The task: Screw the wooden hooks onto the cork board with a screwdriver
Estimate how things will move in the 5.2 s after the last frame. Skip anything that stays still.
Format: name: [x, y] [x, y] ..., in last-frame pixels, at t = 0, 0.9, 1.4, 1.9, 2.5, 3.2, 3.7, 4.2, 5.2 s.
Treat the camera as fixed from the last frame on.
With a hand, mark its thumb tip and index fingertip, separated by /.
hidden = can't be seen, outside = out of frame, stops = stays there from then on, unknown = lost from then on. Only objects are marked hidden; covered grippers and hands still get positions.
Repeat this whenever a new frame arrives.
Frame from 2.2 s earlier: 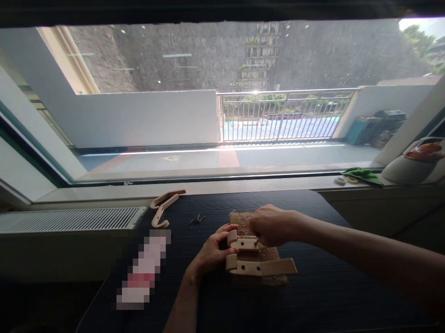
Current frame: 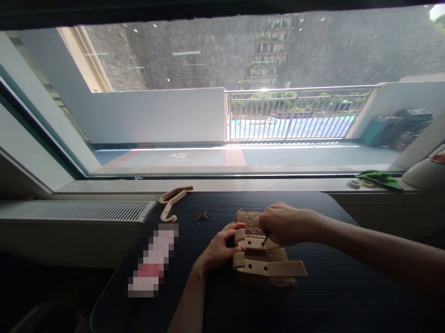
right hand: [274, 234]/[273, 239] [272, 235]/[270, 240] [271, 235]/[273, 240] [269, 239]/[269, 243] [268, 240]/[270, 248] [270, 232]/[270, 241] [273, 233]/[273, 237] [271, 230]/[276, 236] [269, 226]/[274, 229]

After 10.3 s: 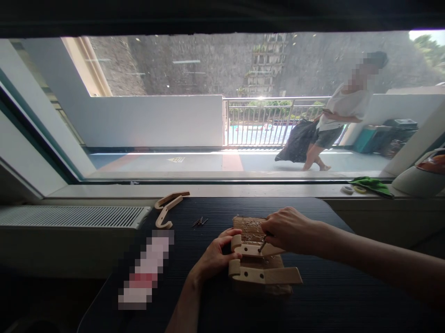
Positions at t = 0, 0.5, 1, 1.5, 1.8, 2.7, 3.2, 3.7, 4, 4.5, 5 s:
black-handled screwdriver: [265, 241] [263, 243] [264, 244] [265, 243] [265, 243] [262, 241] [266, 240] [264, 243] [264, 244] [263, 243] [260, 250]
right hand: [268, 234]/[273, 238] [266, 235]/[271, 243] [270, 237]/[269, 244] [270, 236]/[273, 243] [273, 239]/[272, 245] [265, 236]/[268, 243] [269, 237]/[269, 241] [267, 236]/[270, 242] [269, 238]/[268, 245] [268, 239]/[270, 243] [265, 242]/[267, 251]

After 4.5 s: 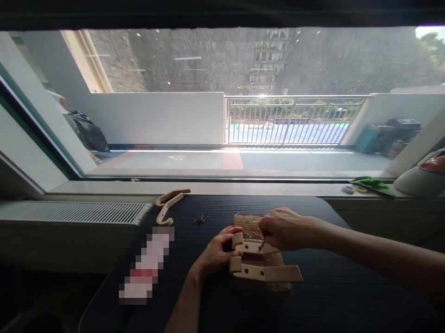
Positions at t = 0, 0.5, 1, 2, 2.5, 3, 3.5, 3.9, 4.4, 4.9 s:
black-handled screwdriver: [264, 240] [261, 247] [263, 245] [261, 244] [263, 243] [261, 245] [266, 237] [264, 238] [263, 240] [269, 227]
left hand: [243, 256]/[245, 245] [243, 255]/[246, 243] [243, 255]/[246, 244] [243, 255]/[246, 243] [243, 255]/[245, 244] [243, 255]/[246, 243] [243, 255]/[246, 244] [243, 254]/[246, 244] [244, 254]/[246, 244] [240, 256]/[244, 233]
right hand: [269, 237]/[271, 241] [266, 240]/[268, 249] [268, 237]/[270, 242] [265, 235]/[268, 244] [268, 237]/[270, 239] [265, 237]/[268, 245] [272, 235]/[270, 238] [264, 234]/[271, 238] [266, 235]/[268, 240] [266, 214]/[275, 223]

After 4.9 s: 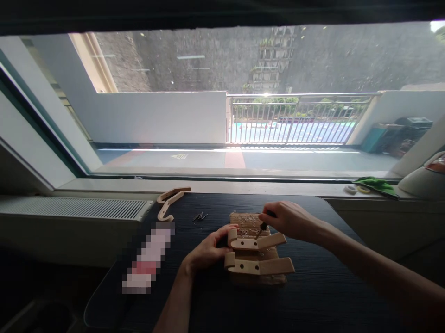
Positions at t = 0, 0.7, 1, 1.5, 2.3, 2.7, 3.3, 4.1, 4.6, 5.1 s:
cork board with two wooden hooks: [256, 251] [258, 266] [265, 286] [252, 284] [262, 285] [260, 282] stops
black-handled screwdriver: [265, 223] [289, 245] [300, 238] [265, 209] [264, 249] [262, 256] [244, 259] hidden hidden hidden
left hand: [236, 250]/[241, 228] [231, 234]/[230, 235] [224, 268]/[224, 250] [232, 281]/[223, 262] [246, 291]/[238, 270] [246, 298]/[243, 287] [244, 279]/[244, 268] [242, 280]/[243, 272] [242, 280]/[244, 267] [241, 278]/[244, 267]
right hand: [262, 210]/[271, 219] [304, 250]/[292, 246] [317, 241]/[306, 236] [278, 212]/[272, 211] [260, 248]/[262, 256] [263, 256]/[263, 264] [252, 256]/[251, 264] [252, 256]/[251, 262] [249, 260]/[246, 267] [247, 259]/[252, 269]

